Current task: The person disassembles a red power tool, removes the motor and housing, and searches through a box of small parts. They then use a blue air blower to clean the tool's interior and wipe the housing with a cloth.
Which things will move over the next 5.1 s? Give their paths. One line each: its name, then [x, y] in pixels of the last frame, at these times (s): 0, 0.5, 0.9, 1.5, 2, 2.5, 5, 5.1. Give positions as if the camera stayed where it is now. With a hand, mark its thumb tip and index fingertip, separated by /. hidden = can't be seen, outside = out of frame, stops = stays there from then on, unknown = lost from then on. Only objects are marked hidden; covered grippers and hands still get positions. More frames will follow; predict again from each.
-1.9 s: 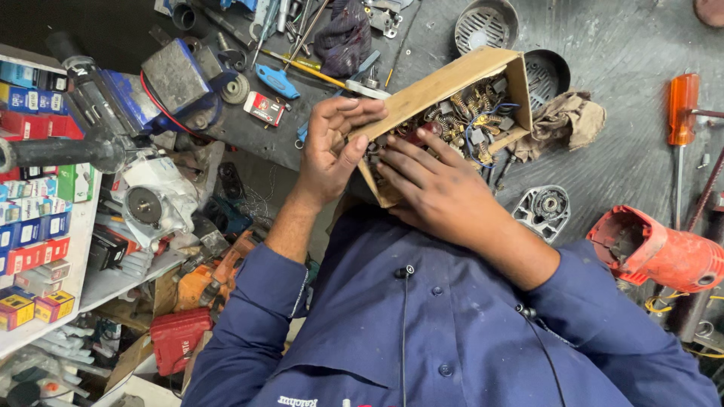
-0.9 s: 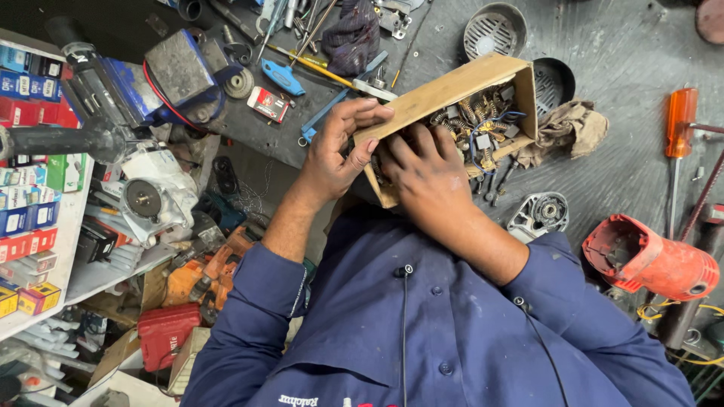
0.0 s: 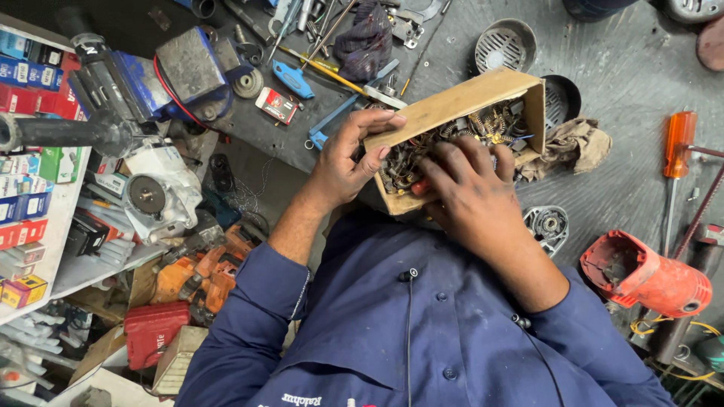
cardboard box of small parts: [457, 136] [457, 135] [458, 136] [457, 135] [450, 138] [447, 138] outside outside
left hand: [388, 147]/[388, 114] [387, 147]/[391, 118] [389, 147]/[393, 120] [388, 147]/[394, 121] [384, 145]/[392, 123] [404, 209]/[409, 158] unknown
right hand: [431, 206]/[419, 158] [427, 195]/[414, 153] [404, 216]/[419, 159] [404, 206]/[418, 148] [489, 197]/[487, 180] [523, 213]/[524, 202] outside outside

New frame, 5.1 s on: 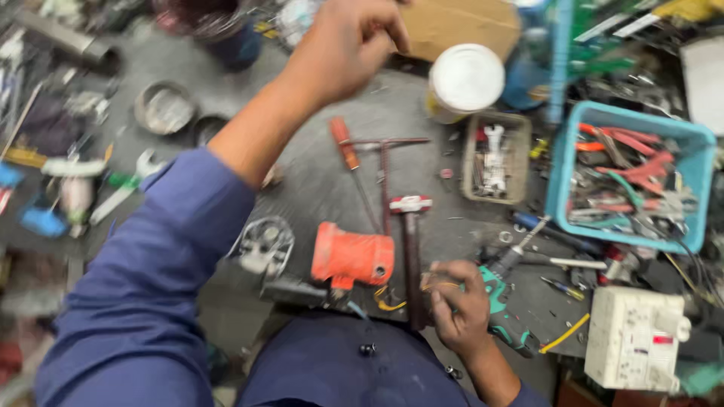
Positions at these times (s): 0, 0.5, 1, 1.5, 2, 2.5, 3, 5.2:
red power tool housing with black handle: [352, 257] [353, 258] [350, 268] [360, 295] [329, 293] [326, 257] [323, 259] [317, 252]
left hand: [388, 43]/[398, 42] [148, 336]/[152, 323] [123, 350]/[132, 341] [177, 335]/[189, 330] [241, 302]/[250, 292] [289, 293]/[292, 246] [257, 348]/[275, 296] outside
right hand: [434, 294]/[433, 280] [307, 283]/[318, 256] [280, 300]/[304, 278] [348, 354]/[360, 338] [343, 374]/[353, 333] [311, 348]/[322, 320] [335, 335]/[314, 310] outside

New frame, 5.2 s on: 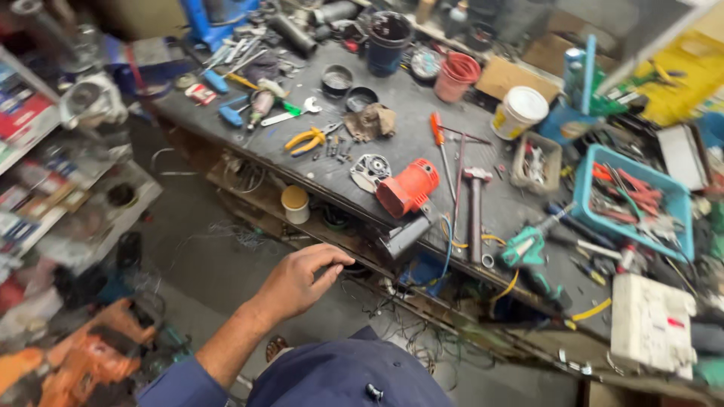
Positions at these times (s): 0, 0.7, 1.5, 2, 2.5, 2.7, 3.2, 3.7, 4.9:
blue air blower: hidden outside outside outside outside outside [579, 370] [432, 316] [289, 283]
left hand: [341, 272]/[347, 261] [299, 304]/[318, 295] [334, 302]/[349, 299] outside outside outside [533, 377]/[539, 335] [410, 341]/[424, 307] [311, 298]/[297, 305]
right hand: [645, 359]/[696, 351] outside outside outside outside outside outside/[616, 387] [507, 320]/[469, 293] [404, 239]/[393, 238]

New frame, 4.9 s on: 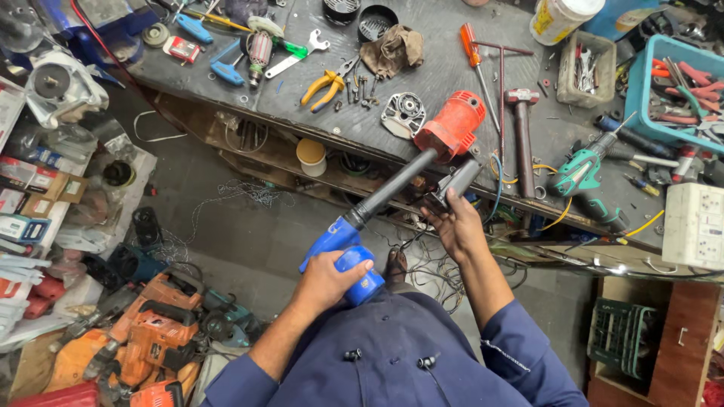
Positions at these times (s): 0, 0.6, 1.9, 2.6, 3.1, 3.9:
red power tool housing with black handle: [451, 125] [449, 129] [510, 110] [502, 105] stops
blue air blower: [343, 254] [320, 260] [283, 230] [310, 281] [533, 247] outside
left hand: [370, 266]/[355, 273] [347, 281]/[328, 283] [331, 269]/[295, 268] [341, 314]/[326, 288] [506, 311]/[517, 267] [594, 244]/[605, 222]
right hand: [452, 187]/[438, 186] [465, 159]/[466, 159] [512, 140]/[492, 141] [425, 245]/[420, 239] [520, 309]/[556, 295] outside

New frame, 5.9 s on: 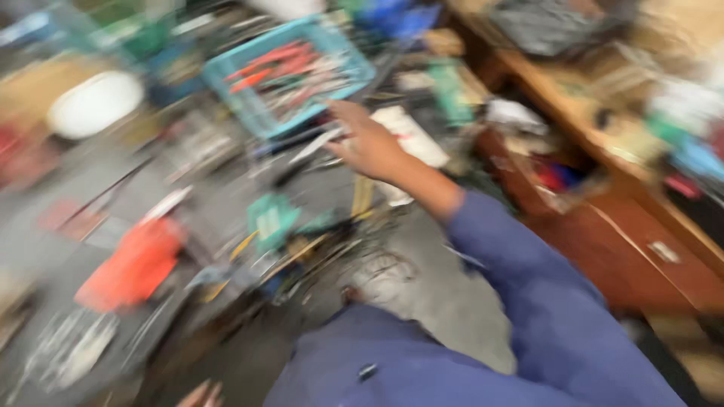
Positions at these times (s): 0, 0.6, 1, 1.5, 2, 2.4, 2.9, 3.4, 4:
silver metal gear cover: [70, 348] [70, 348] [70, 348] [70, 348] [69, 340] [43, 360] outside [67, 403] [75, 346]
right hand: [327, 147]/[323, 99] [193, 393]/[167, 358] outside/[77, 388] [99, 374]/[62, 354] [84, 372]/[103, 303] [52, 383]/[88, 302] [39, 353]/[21, 358] [89, 323]/[41, 371] [96, 290]/[64, 297]

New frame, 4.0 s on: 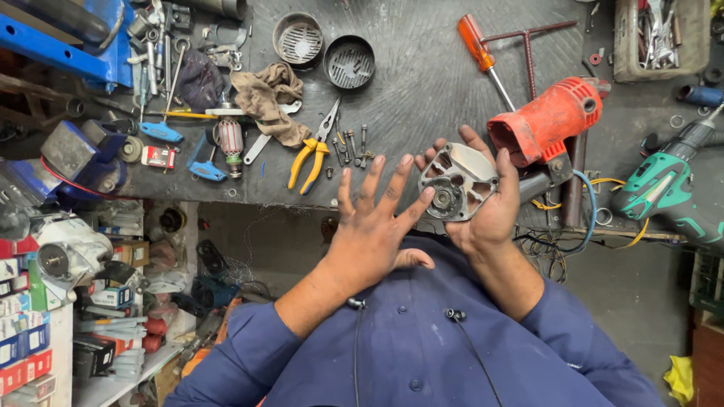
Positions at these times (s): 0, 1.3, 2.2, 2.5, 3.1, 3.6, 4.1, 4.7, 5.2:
silver metal gear cover: [457, 183] [402, 187] [288, 286] [308, 294] [312, 293] [291, 292] [302, 293] [309, 293] [321, 298]
left hand: [435, 264]/[431, 190] [310, 262]/[300, 232] [57, 298]/[55, 260] [57, 282]/[67, 245] [68, 300]/[57, 267] [76, 303]/[72, 269] [116, 306]/[71, 255] [127, 311]/[63, 269] [48, 316]/[65, 259]
right hand: [509, 148]/[462, 129] [460, 162]/[398, 140] [324, 263]/[294, 240] [350, 275]/[314, 250] [350, 275]/[320, 253] [325, 272]/[302, 249] [339, 279]/[312, 250] [348, 277]/[318, 250] [371, 285]/[329, 262]

